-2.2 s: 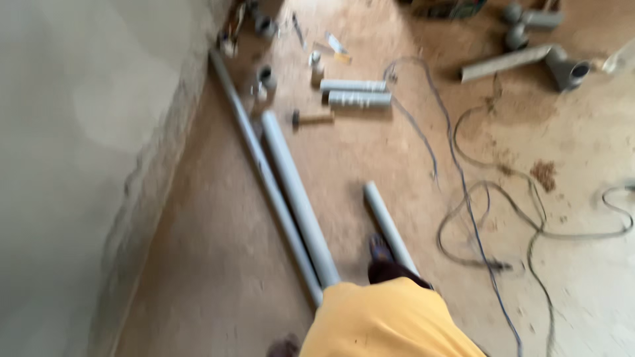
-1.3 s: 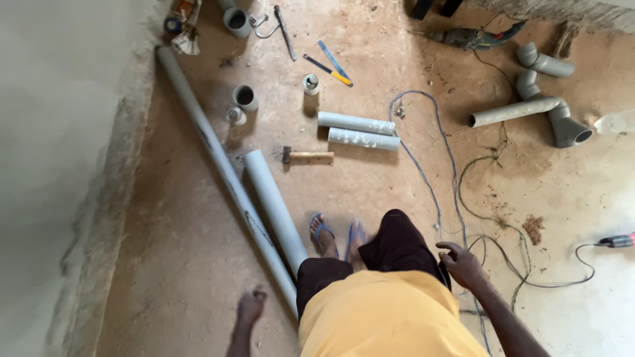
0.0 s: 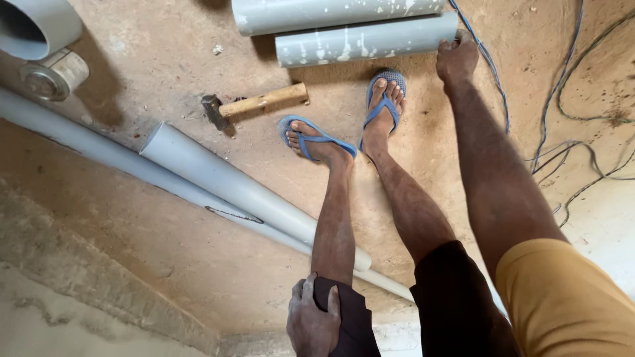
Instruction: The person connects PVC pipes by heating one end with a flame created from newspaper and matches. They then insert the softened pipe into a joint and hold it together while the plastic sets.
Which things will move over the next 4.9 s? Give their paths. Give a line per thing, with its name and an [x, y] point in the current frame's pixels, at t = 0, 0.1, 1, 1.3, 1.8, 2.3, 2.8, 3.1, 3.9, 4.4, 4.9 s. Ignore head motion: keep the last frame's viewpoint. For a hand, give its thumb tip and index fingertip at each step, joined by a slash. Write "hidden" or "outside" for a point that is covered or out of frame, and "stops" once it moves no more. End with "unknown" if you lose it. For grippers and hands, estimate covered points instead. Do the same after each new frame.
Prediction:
short paint-spattered gray PVC pipe: [367, 41] [356, 40] [305, 164] outside hidden hidden hidden hidden outside outside outside
left hand: [334, 288]/[311, 270] [333, 286]/[310, 268] [331, 299]/[289, 272] outside unknown
right hand: [440, 43]/[446, 38] [437, 40]/[440, 36] [415, 171]/[432, 175] outside unknown

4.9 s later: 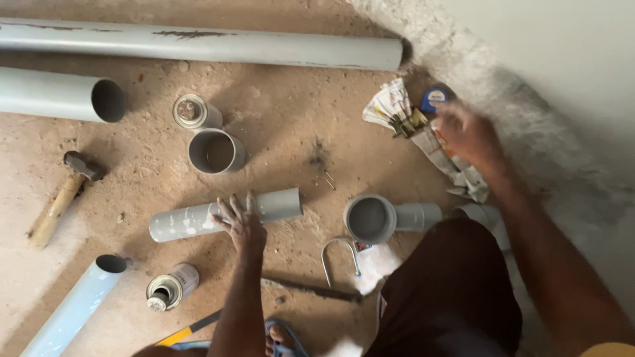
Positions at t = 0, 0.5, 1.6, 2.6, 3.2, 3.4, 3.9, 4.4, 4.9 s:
short paint-spattered gray PVC pipe: [226, 215] [244, 202] [124, 313] stops
large newspaper sheet with orange print: [446, 154] [455, 140] [246, 110] [198, 75] [165, 187] [163, 189] [202, 197] [221, 200] [266, 179]
left hand: [252, 219]/[248, 188] [270, 211]/[255, 178] [263, 131]/[276, 121] [77, 153]/[81, 132] [58, 162]/[70, 143] [78, 158]/[83, 139] [4, 170]/[41, 143] [106, 163]/[127, 144] [177, 139]/[185, 134]
right hand: [434, 126]/[436, 113] [441, 163]/[462, 145] [292, 159]/[295, 133] [354, 102]/[359, 89] [319, 97]/[320, 93] [296, 155]/[296, 131] [285, 181]/[289, 166] [263, 217]/[241, 141] [306, 118]/[307, 115]

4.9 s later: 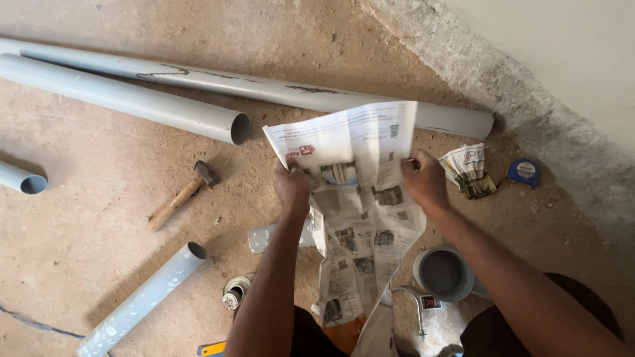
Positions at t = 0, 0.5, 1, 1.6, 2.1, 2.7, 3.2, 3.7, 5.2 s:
large newspaper sheet with orange print: [355, 208] [358, 228] [348, 216] [348, 220] [315, 228] [285, 212] [294, 196] [299, 207] [465, 176]
left hand: [293, 162]/[298, 160] [336, 170]/[335, 157] [354, 164]/[355, 167] [337, 158]/[337, 159] [247, 144]/[258, 154] [157, 161]/[178, 160] unknown
right hand: [401, 164]/[401, 163] [378, 166]/[383, 161] [355, 186]/[362, 164] [342, 220]/[337, 197] [329, 253]/[313, 240] [347, 244]/[340, 238] [347, 225]/[349, 211] [359, 236]/[361, 231] unknown

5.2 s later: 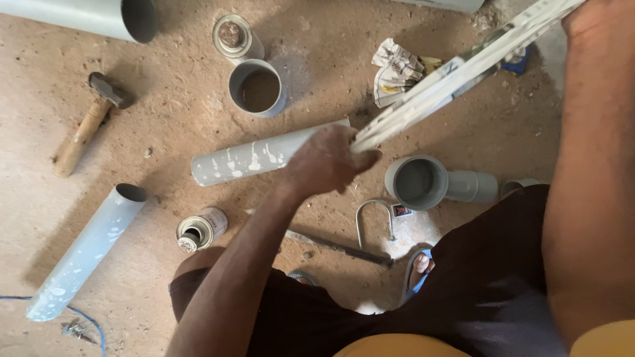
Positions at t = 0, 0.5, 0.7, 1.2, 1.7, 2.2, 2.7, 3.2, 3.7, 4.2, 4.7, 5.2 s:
large newspaper sheet with orange print: [466, 69] [386, 59] [330, 59] [135, 60] [116, 39] [115, 75] [204, 153] [165, 140] outside outside outside [122, 356]
metal can cap with dauber: [188, 243] [188, 243] [188, 243] [188, 243] [188, 243] [188, 243] [188, 243] [188, 243] [188, 243] [185, 241] [196, 216] [207, 205]
left hand: [377, 157]/[361, 168] [235, 132]/[227, 137] [221, 149]/[223, 153] [207, 46]/[240, 38] [209, 49]/[229, 62] [131, 50]/[166, 77] [125, 109]/[155, 132] [115, 94]/[138, 110] outside outside outside/[117, 333] [104, 352]/[138, 323]

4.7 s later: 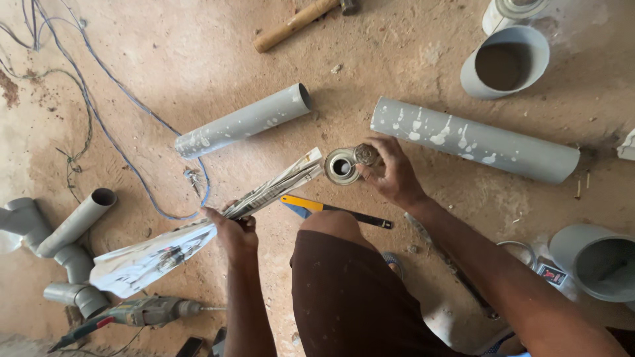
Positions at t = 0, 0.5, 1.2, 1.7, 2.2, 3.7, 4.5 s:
large newspaper sheet with orange print: [208, 223] [227, 225] [222, 219] [224, 215] [216, 218] [366, 96] [472, 94]
metal can cap with dauber: [366, 155] [375, 150] [380, 153] [382, 136] [382, 145] [340, 165] [340, 165]
gray PVC trap fitting with side branch: [598, 261] [598, 261] [598, 261] [598, 261] [598, 261] [598, 261] outside
left hand: [202, 210]/[234, 204] [219, 212]/[248, 207] [213, 210]/[242, 205] [214, 207]/[244, 205] [210, 205]/[240, 203] [369, 109]/[360, 94] [527, 91]/[507, 128]
right hand: [357, 169]/[365, 141] [374, 160]/[378, 142] [376, 159]/[378, 149] [380, 147]/[385, 134] [380, 159]/[382, 141] [366, 188]/[360, 156] outside

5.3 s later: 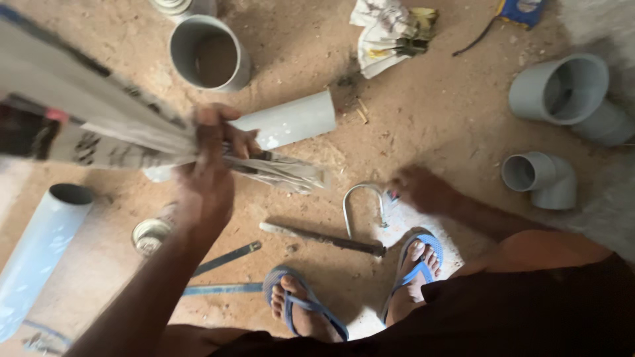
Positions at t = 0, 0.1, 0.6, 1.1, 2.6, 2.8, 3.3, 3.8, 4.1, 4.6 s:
large newspaper sheet with orange print: [154, 134] [148, 111] [187, 49] [151, 72] [212, 95] [211, 95] [194, 82] [192, 56] [181, 51] [164, 38]
small red and black matchbox: [393, 193] [397, 166] [272, 84] [255, 107] [268, 109] [272, 103] [271, 89] [260, 80] [256, 65] [258, 47]
wooden matchstick: hidden hidden hidden hidden hidden hidden [289, 66] [291, 47] [295, 42] [268, 35]
left hand: [209, 117]/[237, 126] [228, 120]/[244, 121] [233, 52]/[278, 60] [229, 73]/[266, 90] [259, 97]/[282, 84] [258, 104]/[283, 78] [253, 86]/[281, 61] [271, 92]/[261, 71] [255, 69]/[258, 67] [247, 49]/[253, 66]
right hand: [395, 198]/[387, 185] [398, 175]/[393, 160] [296, 102]/[275, 52] [273, 132]/[266, 80] [291, 96]/[292, 86] [293, 85]/[297, 77] [300, 57]/[289, 58] [301, 38]/[289, 30] [292, 56]/[286, 54] [276, 27]/[267, 20]

